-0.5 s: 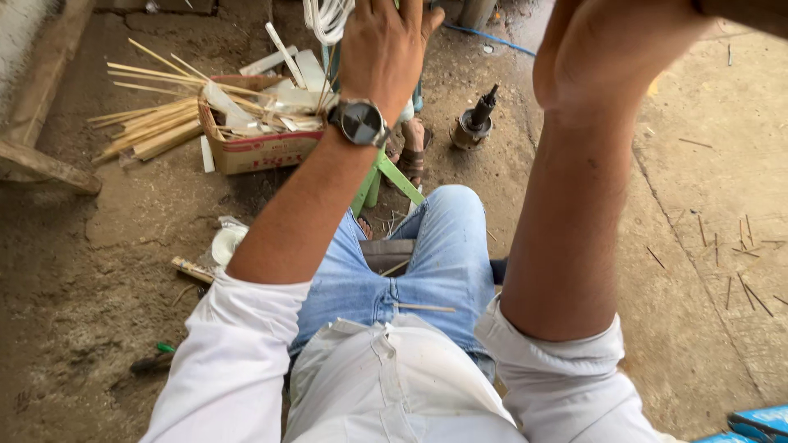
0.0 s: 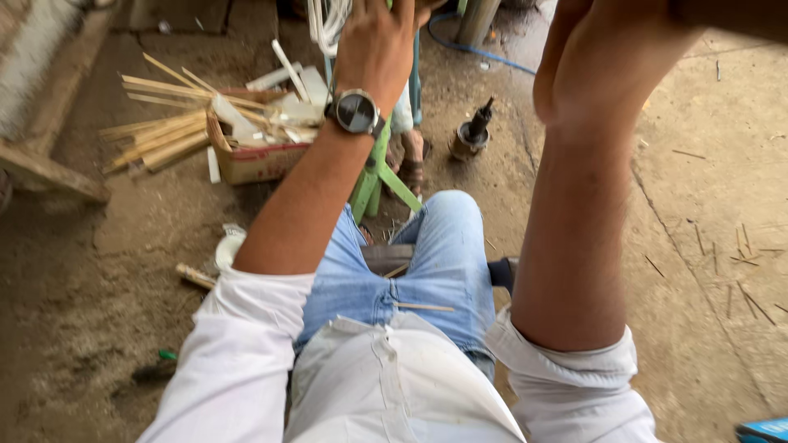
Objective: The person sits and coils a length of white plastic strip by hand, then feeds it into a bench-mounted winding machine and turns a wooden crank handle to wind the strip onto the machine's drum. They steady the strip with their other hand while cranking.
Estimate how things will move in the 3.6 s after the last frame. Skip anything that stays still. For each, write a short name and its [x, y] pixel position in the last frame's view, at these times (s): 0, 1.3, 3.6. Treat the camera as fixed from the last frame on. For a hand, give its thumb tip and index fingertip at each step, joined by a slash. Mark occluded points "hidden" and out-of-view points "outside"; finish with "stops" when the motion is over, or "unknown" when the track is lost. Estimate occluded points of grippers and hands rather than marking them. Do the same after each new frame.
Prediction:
wooden crank handle: [739, 17] hidden [769, 59]
left hand: [425, 12]/outside [429, 16]/outside [449, 11]/outside
right hand: outside/[635, 4] outside/[725, 23] [722, 22]/[694, 52]

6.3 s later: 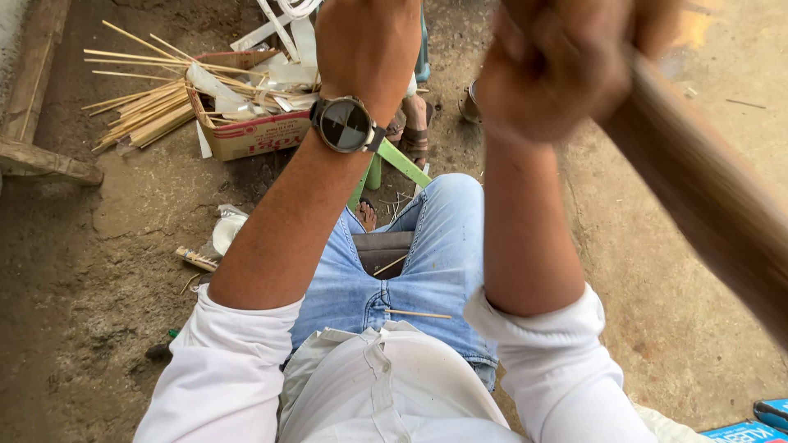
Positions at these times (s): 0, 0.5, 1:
wooden crank handle: [696, 185] outside outside
coiled white plastic strip: [297, 7] [295, 6] outside
right hand: [599, 34]/[565, 50] outside outside

